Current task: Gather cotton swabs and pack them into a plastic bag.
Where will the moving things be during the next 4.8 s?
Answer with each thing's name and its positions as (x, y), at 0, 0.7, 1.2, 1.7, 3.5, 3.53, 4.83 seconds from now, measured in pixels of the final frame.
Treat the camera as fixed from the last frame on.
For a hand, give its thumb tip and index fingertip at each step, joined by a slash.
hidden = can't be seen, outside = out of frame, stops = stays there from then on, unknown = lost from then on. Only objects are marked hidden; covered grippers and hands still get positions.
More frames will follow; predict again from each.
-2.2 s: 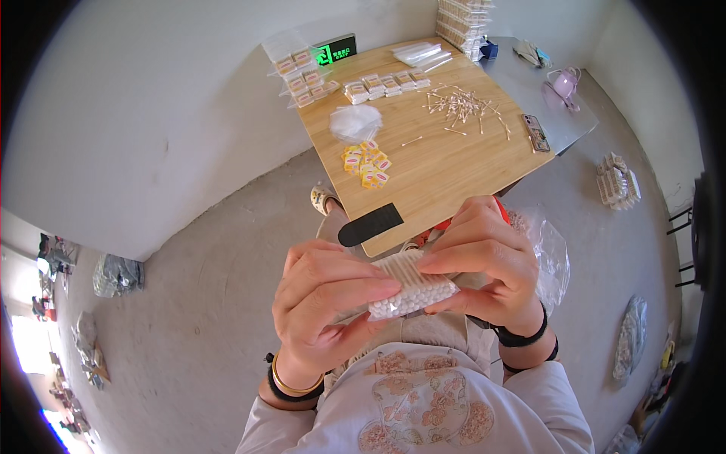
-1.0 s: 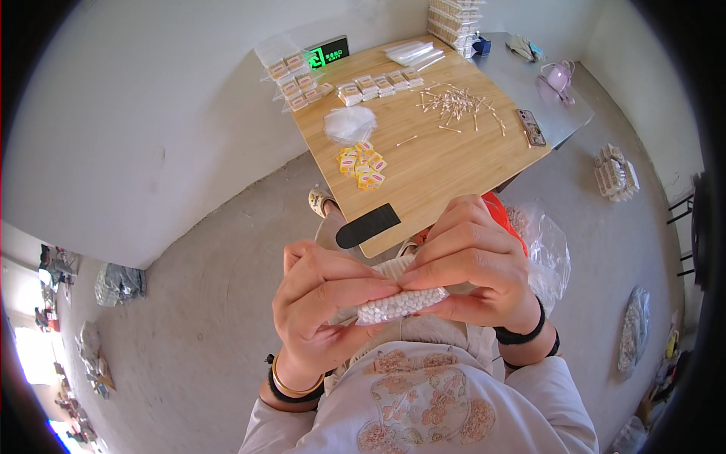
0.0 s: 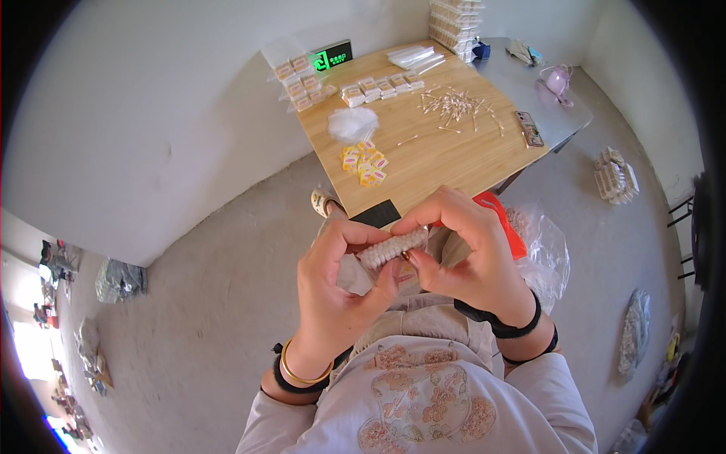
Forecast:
clear plastic bag of cotton swabs with yellow label: (392, 251) (405, 276) (403, 281) (412, 282) (378, 210) (379, 210) (423, 199)
left hand: (394, 262)/(380, 240) (395, 295)/(390, 265) (409, 297)/(397, 259) (424, 302)/(410, 281) (357, 196)/(368, 199) (358, 195)/(370, 198) (312, 237)/(318, 236)
right hand: (414, 256)/(404, 230) (429, 287)/(419, 261) (424, 294)/(420, 263) (437, 288)/(430, 260) (396, 181)/(398, 202) (397, 181)/(398, 202) (422, 183)/(430, 189)

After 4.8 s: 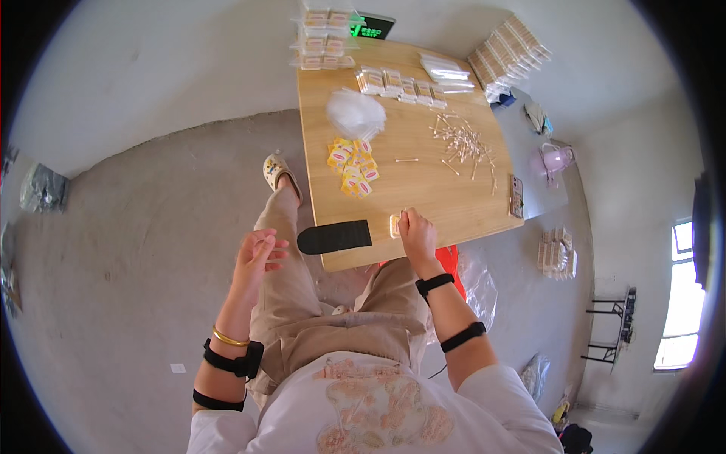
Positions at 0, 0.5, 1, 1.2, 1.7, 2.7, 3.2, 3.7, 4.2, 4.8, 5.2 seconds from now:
clear plastic bag of cotton swabs with yellow label: (397, 226) (401, 231) (430, 304) (434, 316) (434, 321) (387, 282) (406, 286) (402, 305) (411, 308) (411, 297) (391, 315)
left hand: (269, 235)/(274, 232) (390, 238)/(388, 220) (416, 325)/(443, 311) (428, 335)/(448, 320) (420, 338)/(446, 325) (359, 278)/(367, 255) (384, 304)/(380, 304) (389, 294)/(384, 262) (397, 318)/(399, 268) (387, 298)/(385, 265) (387, 311)/(386, 301)
right hand: (403, 210)/(407, 218) (441, 216)/(425, 228) (408, 296)/(405, 279) (400, 304)/(397, 287) (404, 314)/(399, 299) (429, 303)/(420, 297) (394, 316)/(405, 312) (418, 319)/(421, 312) (457, 312)/(451, 303) (451, 306)/(443, 291) (400, 315)/(404, 307)

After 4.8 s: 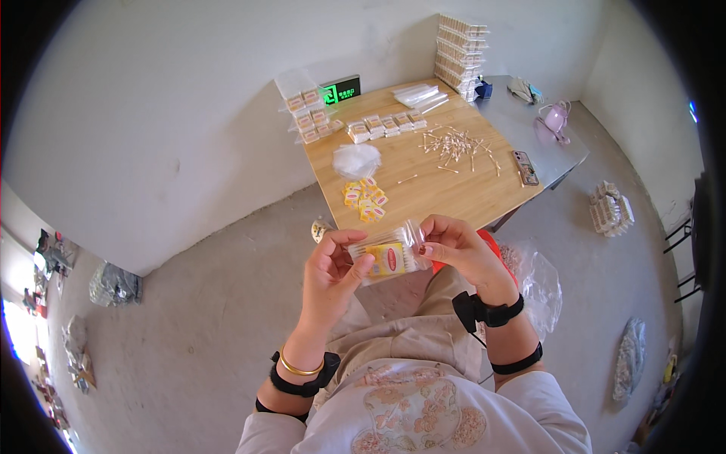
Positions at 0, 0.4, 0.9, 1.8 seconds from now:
clear plastic bag of cotton swabs with yellow label: (389, 253) (390, 280) (387, 279) (376, 245)
left hand: (370, 258)/(363, 236) (388, 279)/(382, 269) (377, 270)/(371, 269) (345, 234)/(344, 240)
right hand: (424, 250)/(417, 243) (397, 278)/(399, 271) (406, 267)/(406, 261) (389, 259)/(387, 239)

